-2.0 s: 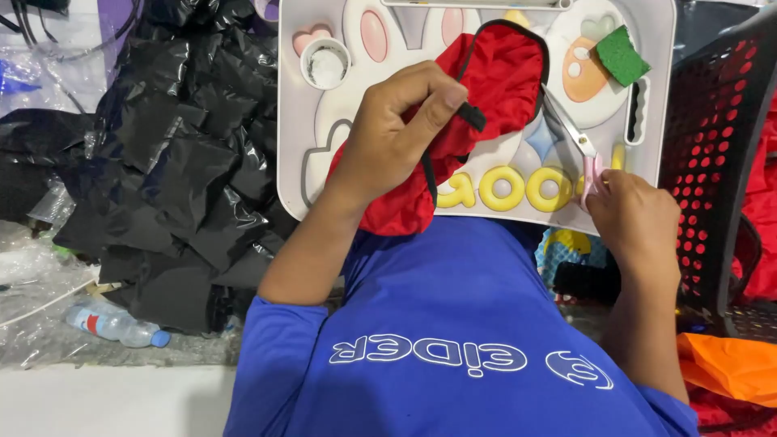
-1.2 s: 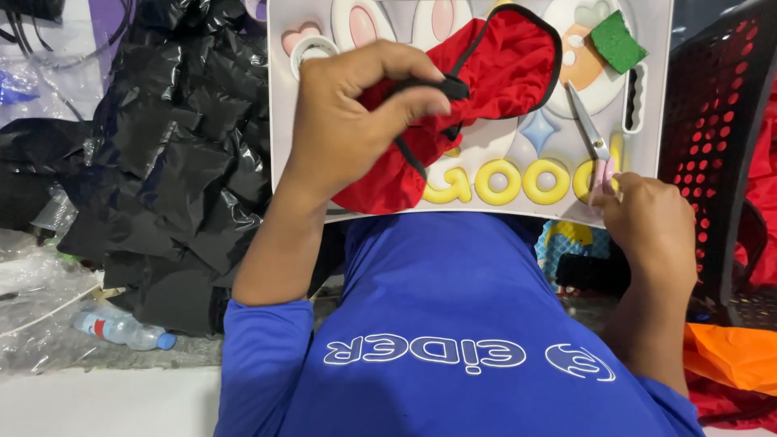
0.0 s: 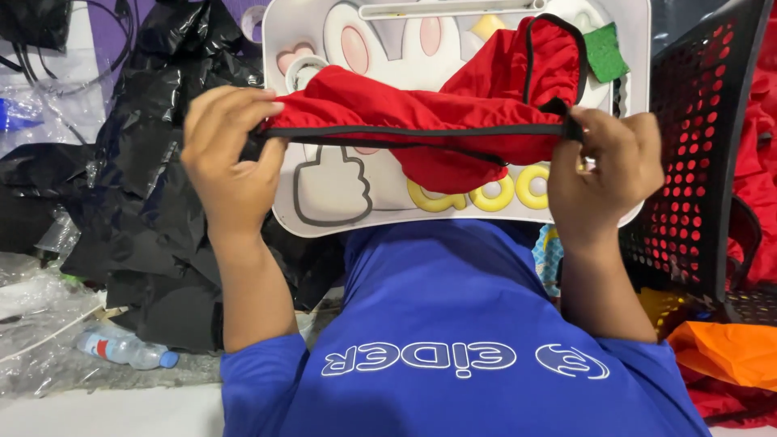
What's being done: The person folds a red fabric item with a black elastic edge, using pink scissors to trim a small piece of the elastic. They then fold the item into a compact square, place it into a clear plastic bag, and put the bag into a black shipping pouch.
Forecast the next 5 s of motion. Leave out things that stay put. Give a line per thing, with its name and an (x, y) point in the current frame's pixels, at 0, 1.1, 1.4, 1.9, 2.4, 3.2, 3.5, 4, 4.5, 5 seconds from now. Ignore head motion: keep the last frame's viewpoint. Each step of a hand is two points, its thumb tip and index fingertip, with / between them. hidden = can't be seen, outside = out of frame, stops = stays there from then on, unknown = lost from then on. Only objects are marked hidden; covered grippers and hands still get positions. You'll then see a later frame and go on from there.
red fabric item with black trim: (449, 112) (443, 92) (452, 100) (457, 102) (460, 104) (461, 112) stops
left hand: (287, 128)/(279, 109) (414, 89)/(427, 113) (434, 124)/(440, 148) (416, 118)/(438, 135) (446, 134)/(462, 155) (425, 136)/(458, 153) (430, 139)/(456, 148) (415, 130)/(416, 140) (380, 136)/(356, 125) (438, 174)/(447, 171)
right hand: (575, 127)/(582, 111) (470, 132)/(496, 94) (500, 134)/(501, 141) (519, 146)/(524, 167) (492, 153)/(495, 144) (506, 164)/(519, 162) (496, 157)/(502, 156) (519, 153)/(518, 161) (536, 162)/(540, 163) (523, 138)/(512, 124)

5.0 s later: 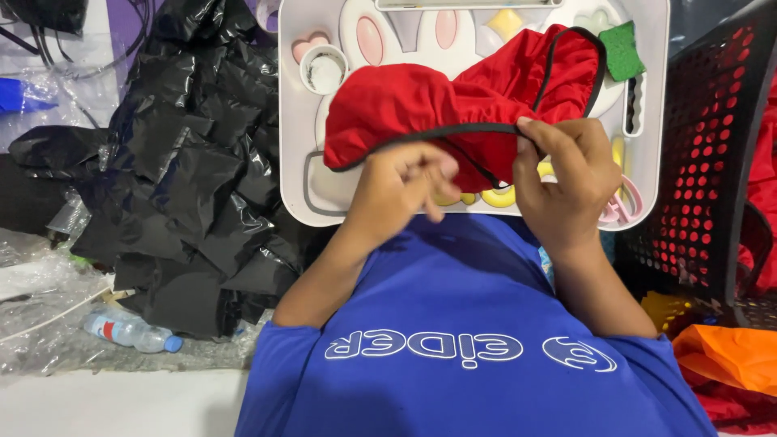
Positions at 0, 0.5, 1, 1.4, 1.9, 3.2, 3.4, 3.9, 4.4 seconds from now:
red fabric item with black trim: (464, 107) (467, 115) (480, 99) (486, 134) (485, 138) (463, 117) (455, 115) (468, 121) (472, 120)
left hand: (446, 168)/(454, 167) outside/(461, 420) (496, 164)/(473, 120) (410, 120)/(417, 116) (416, 149)/(417, 139) (330, 107)/(329, 124) (298, 75)/(304, 94) (423, 135)/(432, 134) (375, 138)/(367, 154)
right hand: (531, 133)/(521, 119) (542, 114)/(546, 105) (525, 126)/(530, 113) (570, 101)/(565, 106) (567, 107)/(565, 113) (568, 125)/(565, 145) (536, 126)/(554, 133) (492, 133)/(488, 131) (565, 130)/(569, 157)

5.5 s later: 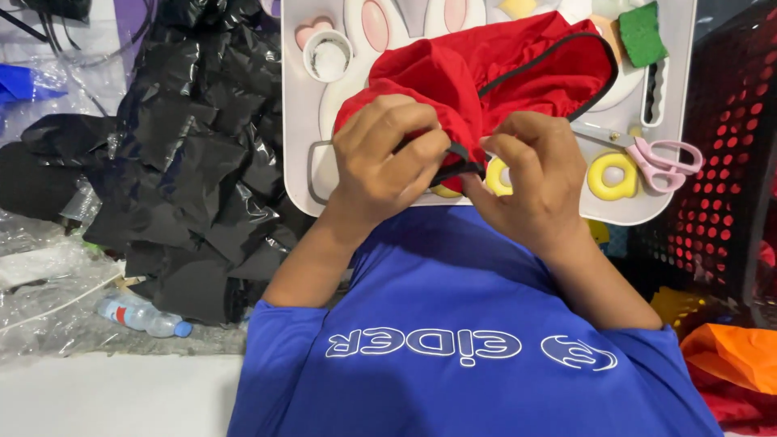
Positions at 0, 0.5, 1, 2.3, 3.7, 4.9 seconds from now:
red fabric item with black trim: (474, 91) (479, 108) (471, 100) (432, 110) (439, 108) (441, 110)
left hand: (445, 133)/(441, 139) (439, 121)/(441, 141) (346, 103)/(348, 118) (390, 116)/(387, 104) (419, 151)/(429, 139) (476, 171)/(446, 129)
right hand: (469, 163)/(491, 139) (547, 134)/(547, 127) (624, 124)/(629, 134) (546, 141)/(589, 98) (518, 132)/(531, 121) (519, 130)/(528, 127)

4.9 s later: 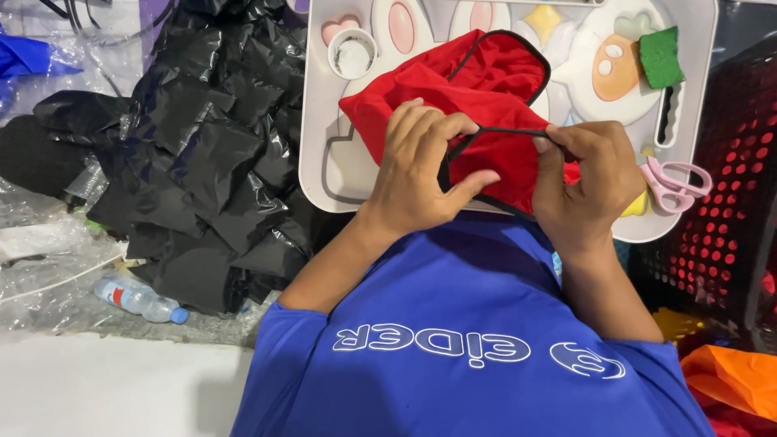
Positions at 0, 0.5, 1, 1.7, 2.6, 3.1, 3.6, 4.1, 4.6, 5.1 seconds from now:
red fabric item with black trim: (467, 109) (467, 110) (461, 113) (459, 120) (454, 106) (455, 108) (453, 107) (450, 110) (456, 111) (457, 114)
left hand: (498, 173)/(473, 128) (458, 149)/(450, 141) (440, 143)/(445, 129) (420, 132)/(419, 141) (462, 160)/(458, 156) (461, 151)/(449, 146) (481, 168)/(481, 148) (464, 159)/(467, 175) (456, 157)/(449, 182) (463, 147)/(457, 171)
right hand: (542, 136)/(553, 133) (548, 141)/(558, 143) (544, 136)/(544, 148) (572, 158)/(571, 178) (501, 145)/(500, 159) (511, 141)/(510, 160) (483, 149)/(505, 149) (501, 162)/(514, 147) (514, 145)/(519, 136) (499, 175)/(529, 163)

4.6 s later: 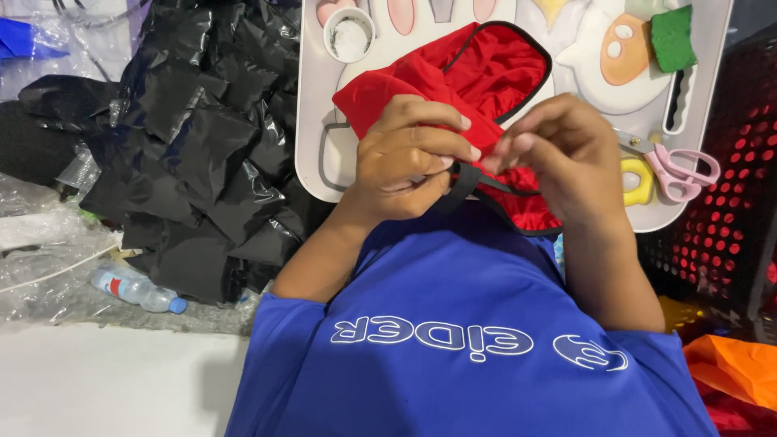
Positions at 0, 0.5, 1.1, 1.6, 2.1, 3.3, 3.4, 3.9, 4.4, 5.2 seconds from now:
red fabric item with black trim: (459, 103) (460, 106) (459, 106) (456, 102) (457, 106) (462, 105) (463, 105) (461, 105) (463, 103) (479, 117)
left hand: (458, 151)/(451, 177) (466, 141)/(460, 166) (465, 146)/(461, 165) (472, 147)/(462, 164) (473, 144)/(468, 165) (474, 143)/(480, 160) (476, 143)/(480, 161) (473, 141)/(468, 155) (458, 141)/(457, 151) (451, 136)/(435, 114)
right hand: (518, 139)/(524, 129) (503, 169)/(534, 157) (510, 147)/(513, 137) (477, 163)/(479, 168) (487, 163)/(485, 160) (493, 149)/(495, 154) (494, 148)/(497, 158) (500, 146)/(504, 152) (499, 148)/(507, 157) (662, 182)/(668, 167)

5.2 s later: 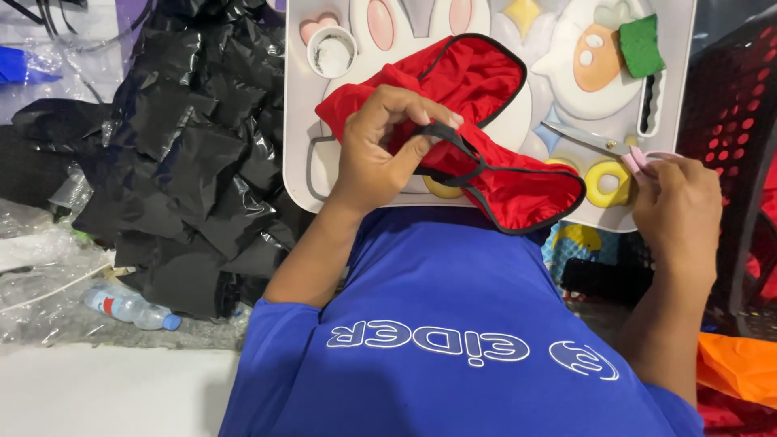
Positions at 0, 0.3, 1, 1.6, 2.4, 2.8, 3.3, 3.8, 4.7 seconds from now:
red fabric item with black trim: (461, 121) (452, 120) (444, 118) (443, 116) (442, 120) (442, 118) (441, 119) (442, 119) (431, 123)
pink-handled scissors: (614, 148) (611, 145) (561, 195) (530, 182) (546, 184) (528, 181) (543, 170) (523, 182) (534, 183)
left hand: (436, 141)/(418, 120) (446, 140)/(430, 128) (449, 147)/(440, 151) (439, 149)/(428, 160) (430, 145)/(423, 150) (436, 149)/(403, 142) (434, 147)/(410, 129) (435, 150)/(419, 116) (434, 157)/(404, 142)
right hand: (646, 178)/(651, 164) (648, 184)/(651, 159) (550, 243)/(567, 204) (557, 231)/(559, 197) (559, 228)/(577, 195) (550, 228)/(558, 193) (566, 213)/(572, 188) (548, 227)/(552, 196) (574, 221)/(570, 197)

